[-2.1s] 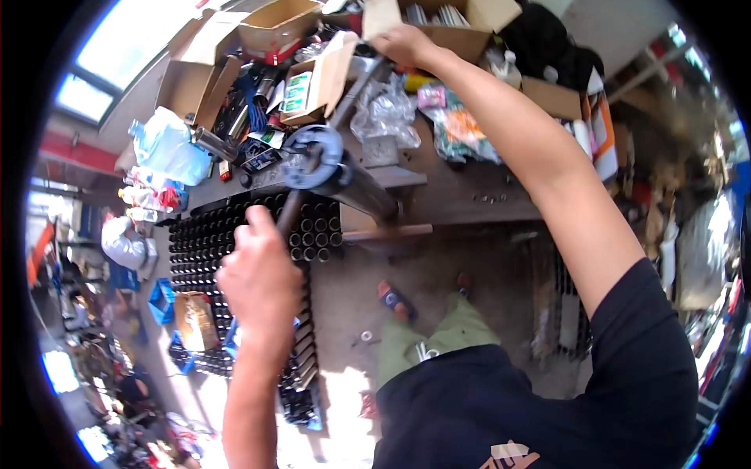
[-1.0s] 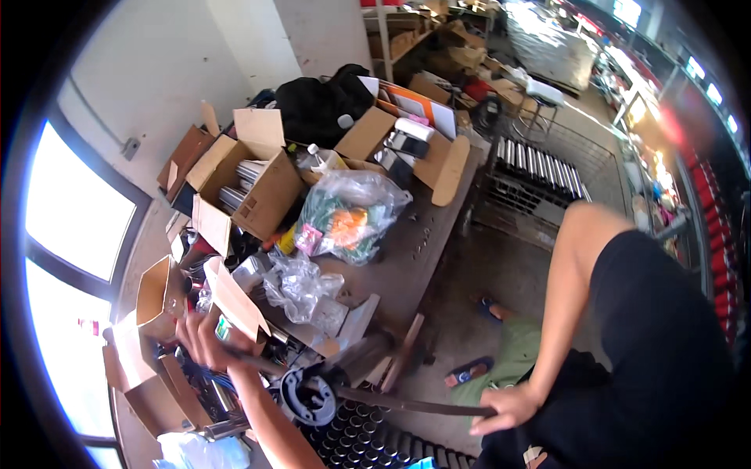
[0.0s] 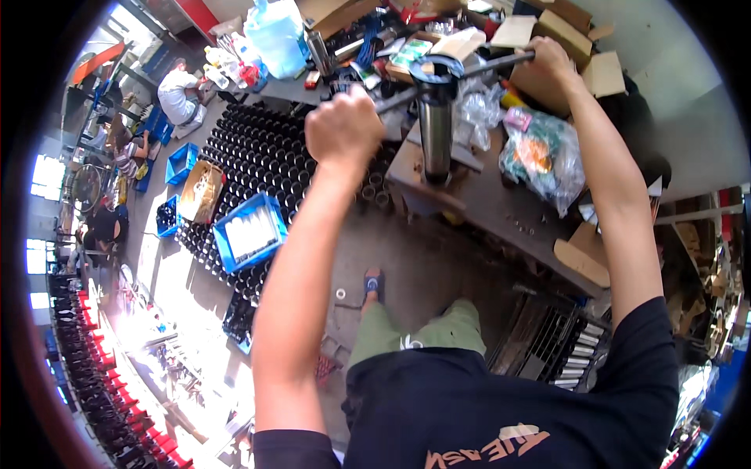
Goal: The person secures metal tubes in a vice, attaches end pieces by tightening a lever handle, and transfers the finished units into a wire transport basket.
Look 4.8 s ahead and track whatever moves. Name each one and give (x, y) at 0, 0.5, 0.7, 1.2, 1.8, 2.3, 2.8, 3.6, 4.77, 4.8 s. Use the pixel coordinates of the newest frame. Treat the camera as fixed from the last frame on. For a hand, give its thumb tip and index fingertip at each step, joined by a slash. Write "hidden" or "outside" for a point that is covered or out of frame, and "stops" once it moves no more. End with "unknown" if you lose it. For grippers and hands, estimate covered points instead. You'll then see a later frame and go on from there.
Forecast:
steel tube assembly with black end pieces: (435, 131) (435, 131) (435, 131) (435, 131) (406, 150) (423, 199) (430, 163) (440, 187) (406, 153) (405, 155)
long metal lever bar: (452, 80) (475, 109) (477, 106) (503, 169) (622, 259) (499, 196) (485, 211) stops
left hand: (365, 106)/(353, 109) (388, 62)/(373, 50) (395, 57)/(381, 50) (410, 115)/(410, 91) (383, 175)/(385, 137) (399, 172)/(456, 207) (390, 130)/(464, 162) (408, 158)/(464, 183) (364, 136)/(429, 160) (363, 136)/(428, 161)
right hand: (523, 53)/(528, 52) (576, 167)/(589, 165) (583, 173)/(592, 172) (532, 224)/(540, 220) (589, 301)/(589, 313) (481, 249)/(478, 254) (492, 313)/(488, 320) (486, 315)/(485, 319) (476, 325)/(479, 327) (476, 325)/(479, 327)

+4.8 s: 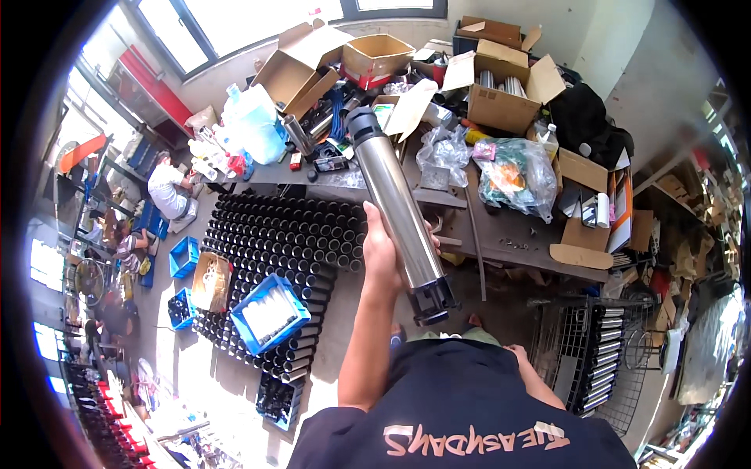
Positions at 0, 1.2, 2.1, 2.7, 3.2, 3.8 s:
steel tube assembly with black end pieces: (398, 213) (406, 207) (387, 206) (416, 208) (552, 332) (588, 419)
left hand: (363, 206)/(419, 213) (377, 197)/(429, 190) (358, 197)/(409, 181) (443, 259)/(418, 214) (525, 358)/(539, 328) (575, 404)/(574, 401)
right hand: (501, 347)/(505, 348) (499, 342)/(503, 344) (501, 345)/(504, 347) (492, 279)/(497, 273) (600, 311)/(606, 310) (577, 419)/(568, 421)

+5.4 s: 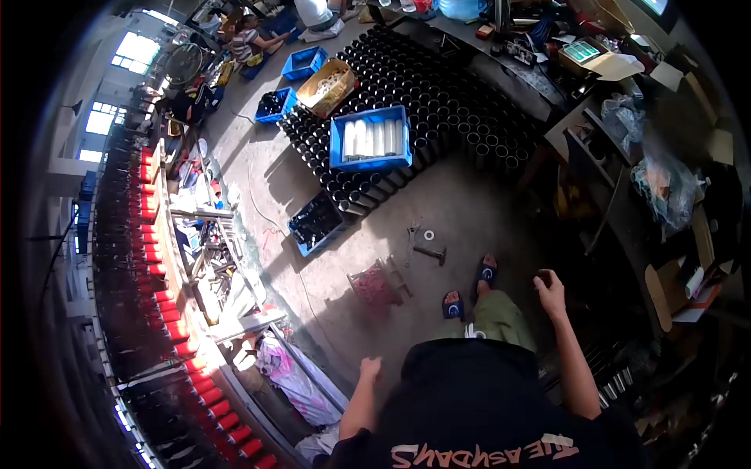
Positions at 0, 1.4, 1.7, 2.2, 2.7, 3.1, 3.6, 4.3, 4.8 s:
white cylindrical insert: (360, 138) (360, 138) (360, 138) (360, 138) (362, 136) (382, 133) (378, 137) (326, 193) (332, 201)
left hand: (381, 356)/(379, 360) (412, 183)/(412, 178) (400, 217)/(406, 206) (384, 156)/(382, 153) (369, 139)/(360, 136) (361, 131)/(358, 133) (382, 130)/(373, 130) (333, 194)/(326, 187) (341, 204)/(332, 197)
right hand: (538, 278)/(541, 271) (404, 254)/(407, 250) (405, 260)/(408, 255) (428, 266)/(434, 262) (421, 263)/(424, 261) (411, 242)/(413, 238) (413, 240)/(414, 238) (403, 233)/(409, 225) (414, 236)/(421, 230)

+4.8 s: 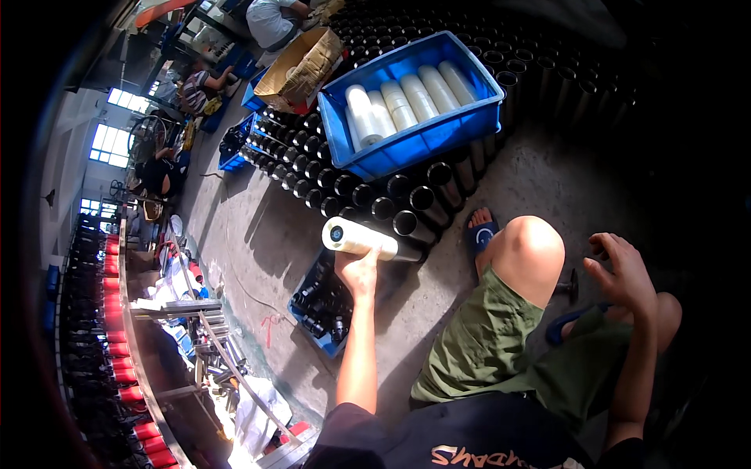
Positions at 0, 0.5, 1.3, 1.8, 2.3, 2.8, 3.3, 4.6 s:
white cylindrical insert: (360, 239) (371, 248) stops
black end cap: hidden hidden (335, 302) (330, 245) (312, 241) (307, 238) (301, 233) (377, 257)
left hand: (380, 244)/(356, 234) (394, 263)/(364, 248) (323, 298)/(326, 306) (305, 255)/(309, 254) (294, 247)/(294, 247) (308, 242)/(301, 245) (301, 239)/(292, 246) (381, 259)/(369, 264)
right hand: (590, 264)/(597, 245) (596, 265)/(600, 245) (593, 280)/(600, 265) (598, 271)/(605, 251) (610, 294)/(620, 273) (606, 296)/(616, 274) (601, 297)/(611, 275) (591, 290)/(606, 260)

